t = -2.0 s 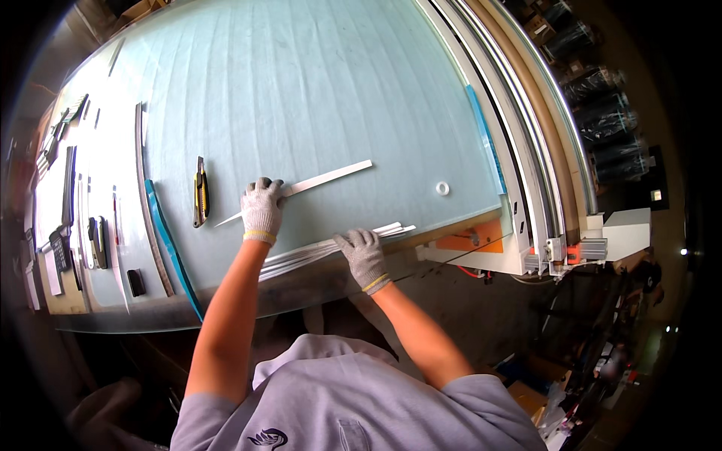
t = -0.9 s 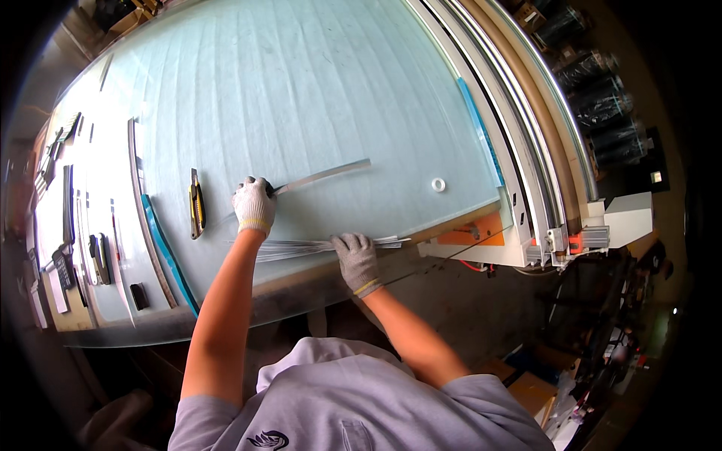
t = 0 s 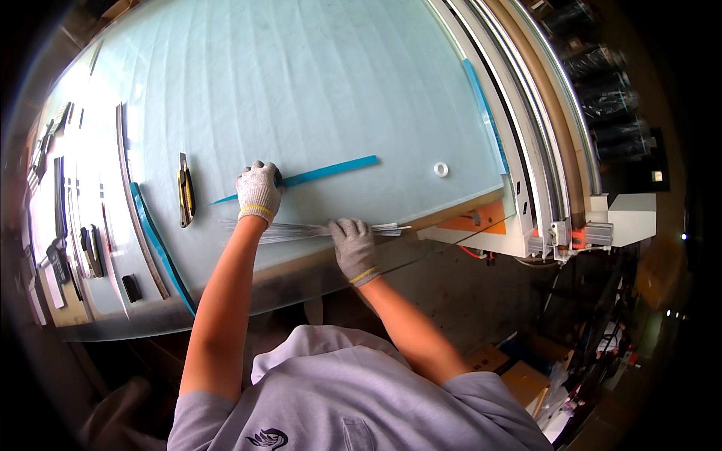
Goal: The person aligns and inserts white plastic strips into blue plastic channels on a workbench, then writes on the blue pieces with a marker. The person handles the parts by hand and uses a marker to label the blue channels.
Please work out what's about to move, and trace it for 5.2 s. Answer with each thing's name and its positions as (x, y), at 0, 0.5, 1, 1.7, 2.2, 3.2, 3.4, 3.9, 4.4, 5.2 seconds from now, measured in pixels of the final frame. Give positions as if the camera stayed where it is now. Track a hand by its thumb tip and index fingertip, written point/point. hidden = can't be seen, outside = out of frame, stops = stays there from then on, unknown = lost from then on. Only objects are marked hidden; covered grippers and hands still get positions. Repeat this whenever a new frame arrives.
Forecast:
single tapered blue plastic strip: (298, 179) (284, 193) (201, 221) (119, 231) stops
bundle of blue and white plastic strips: (316, 231) (313, 230) (319, 226) (287, 248) (293, 246) (272, 252) (264, 258) (235, 234) (253, 231) (282, 242)
left hand: (280, 188)/(274, 180) (266, 203)/(260, 200) (191, 242)/(182, 237) (282, 257)/(282, 229) (276, 253)/(283, 228) (258, 252)/(251, 232) (265, 274)/(266, 258) (281, 276)/(280, 247) (309, 279)/(303, 257) (278, 268)/(280, 260)
right hand: (336, 237)/(330, 222) (338, 233)/(332, 220) (346, 234)/(340, 220) (311, 251)/(304, 237) (391, 232)/(400, 212) (322, 264)/(321, 251) (318, 292)/(312, 284) (289, 261)/(292, 244) (287, 262)/(291, 246) (346, 242)/(343, 233)

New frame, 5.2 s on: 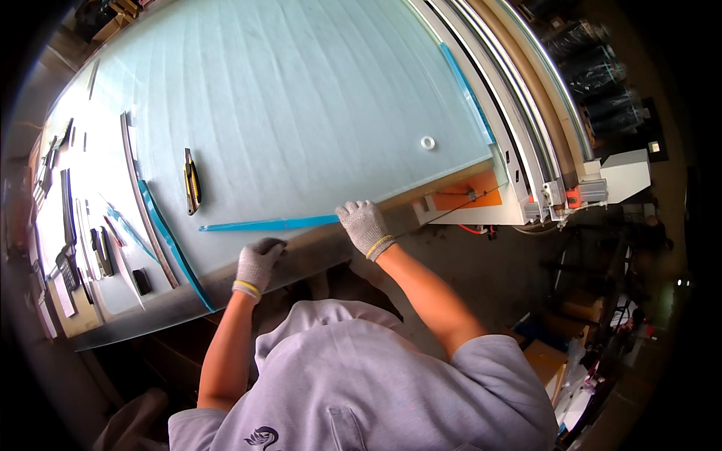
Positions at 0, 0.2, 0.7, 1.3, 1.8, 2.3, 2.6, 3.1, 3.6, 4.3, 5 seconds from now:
bundle of blue and white plastic strips: (284, 224) (281, 222) (283, 224) (283, 226) (284, 225) (288, 221) (291, 224) (290, 221) (307, 207) (243, 259) (233, 288)
small roll of clear tape: (429, 143) (429, 143) (429, 143) (429, 143) (429, 143) (429, 143) (429, 143) (423, 145) (356, 201) (287, 252) (277, 256)
left hand: (281, 247)/(282, 240) (324, 216)/(323, 199) (322, 224)/(332, 204) (323, 223)/(333, 202) (322, 224)/(332, 204) (332, 219)/(335, 206) (331, 220)/(329, 214) (320, 209)/(315, 207) (335, 190)/(338, 191) (273, 241)/(276, 240) (251, 297)/(253, 284)
right hand: (345, 219)/(341, 211) (343, 217)/(340, 205) (372, 218)/(382, 187) (363, 222)/(367, 187) (351, 221)/(358, 190) (355, 215)/(355, 210) (361, 210)/(364, 197) (422, 148)/(421, 137) (366, 201)/(360, 185) (294, 248)/(288, 236) (304, 273)/(313, 204)

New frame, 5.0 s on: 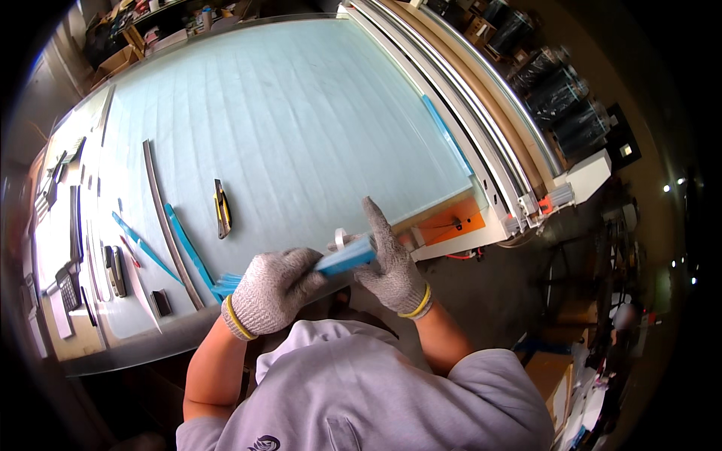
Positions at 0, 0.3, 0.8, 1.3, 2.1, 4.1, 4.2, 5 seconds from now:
bundle of blue and white plastic strips: (299, 272) (294, 275) (324, 277) (328, 282) (330, 261) (309, 255) (309, 255) (322, 243)
small roll of clear tape: (341, 239) (354, 226) (368, 202) (362, 225) hidden hidden hidden hidden
left hand: (320, 274)/(318, 265) (334, 284)/(328, 273) (357, 284)/(351, 274) (360, 289)/(353, 277) (351, 252)/(351, 242) (309, 263)/(304, 252) (309, 263)/(305, 252) (319, 252)/(313, 242)
right hand: (354, 260)/(368, 199) (390, 249)/(352, 215) (393, 230)/(391, 240) (386, 246)/(385, 254) (368, 243)/(370, 227) (324, 251)/(318, 241) (325, 251)/(319, 241) (344, 239)/(332, 220)

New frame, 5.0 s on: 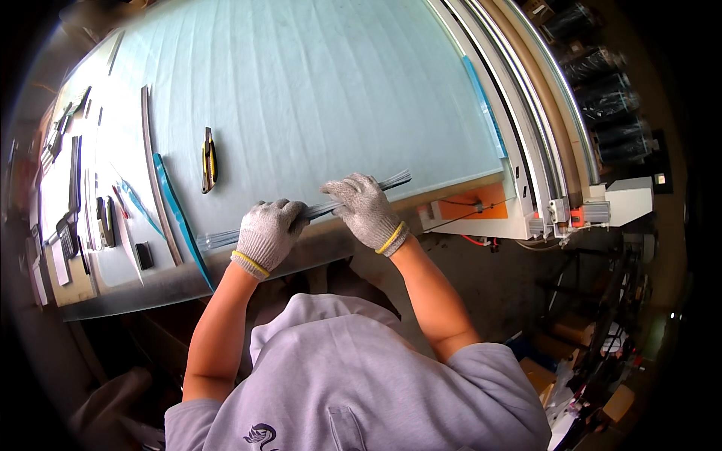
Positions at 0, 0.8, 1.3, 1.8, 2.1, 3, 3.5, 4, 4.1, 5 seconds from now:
bundle of blue and white plastic strips: (309, 213) (336, 196) (342, 188) (349, 289) (353, 249) (360, 300) (358, 241) (366, 210) (367, 208) (296, 202)
small roll of clear tape: hidden hidden (326, 234) (373, 217) (350, 339) (372, 226) (357, 331) (374, 235) (377, 224) (395, 167)
left hand: (303, 224)/(300, 211) (307, 225)/(306, 216) (305, 229)/(310, 222) (328, 295)/(334, 271) (319, 273)/(318, 242) (326, 306)/(331, 277) (321, 265)/(320, 233) (325, 237)/(328, 214) (328, 232)/(330, 210) (301, 215)/(297, 205)
right hand: (337, 212)/(324, 189) (326, 224)/(320, 210) (328, 257)/(318, 241) (388, 231)/(361, 215) (397, 338)/(351, 319) (405, 245)/(363, 229) (403, 322)/(347, 310) (359, 247)/(371, 224) (356, 235)/(363, 220) (416, 200)/(422, 192)

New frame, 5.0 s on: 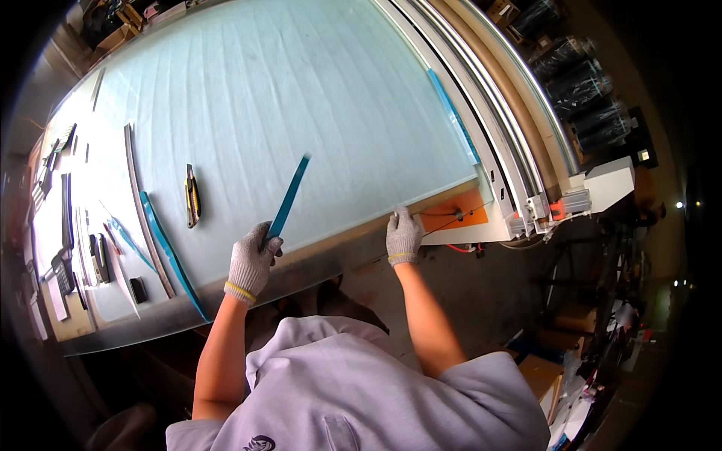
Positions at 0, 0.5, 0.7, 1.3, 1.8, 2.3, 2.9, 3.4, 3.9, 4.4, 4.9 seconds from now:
single tapered blue plastic strip: (129, 239) (129, 239) (129, 239) (117, 233) (125, 225) (170, 219) (245, 225) (249, 224) (258, 226) stops
bundle of blue and white plastic strips: (274, 230) (249, 245) (248, 249) (290, 236) stops
small roll of clear tape: (366, 188) (371, 173) (369, 167) stops
black marker pen: (80, 292) (80, 292) (80, 292) (80, 292) (80, 292) (80, 292) (80, 292) (80, 292) (86, 286) (142, 260) (316, 194)
left hand: (281, 242)/(277, 233) (252, 249)/(243, 235) (248, 260)/(244, 248) (150, 247)/(148, 254) (137, 248)/(137, 247) (178, 265)/(183, 250) (205, 259)/(198, 247) (127, 305)/(125, 301) (93, 296)/(90, 302) (163, 284)/(167, 277) (264, 260)/(256, 259)
right hand: (393, 217)/(398, 208) (361, 203)/(360, 176) (302, 220)/(291, 200) (348, 221)/(344, 208) (348, 221)/(345, 208) (345, 222)/(341, 210) (305, 221)/(295, 208) (291, 210)/(280, 204) (296, 212)/(289, 206) (238, 264)/(234, 249) (296, 204)/(297, 204)

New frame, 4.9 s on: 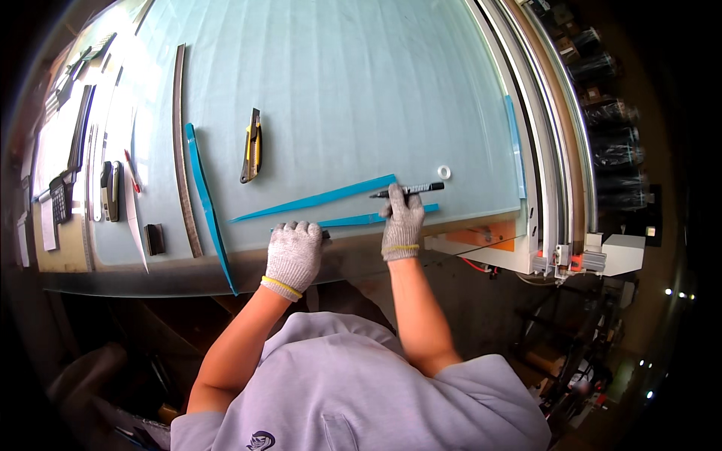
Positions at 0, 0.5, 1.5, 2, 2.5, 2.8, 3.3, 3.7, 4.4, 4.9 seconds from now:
black marker pen: (408, 191) (353, 198) (356, 199) (382, 216) (400, 215) (429, 221) (405, 227) (402, 228) (407, 224) (412, 224)
left hand: (322, 240)/(312, 237) (324, 231)/(315, 224) (324, 231)/(316, 225) (324, 237)/(319, 231) (328, 247)/(326, 238) (337, 260)/(336, 249) (341, 257)/(341, 244) stops
right hand: (376, 191)/(376, 191) (339, 198)/(340, 192) (342, 198)/(344, 194) (367, 215)/(366, 211) (390, 223)/(390, 207) (413, 216)/(412, 204) (382, 222)/(385, 218) (382, 222)/(384, 219) (386, 219)/(387, 216) (388, 218)/(391, 215)

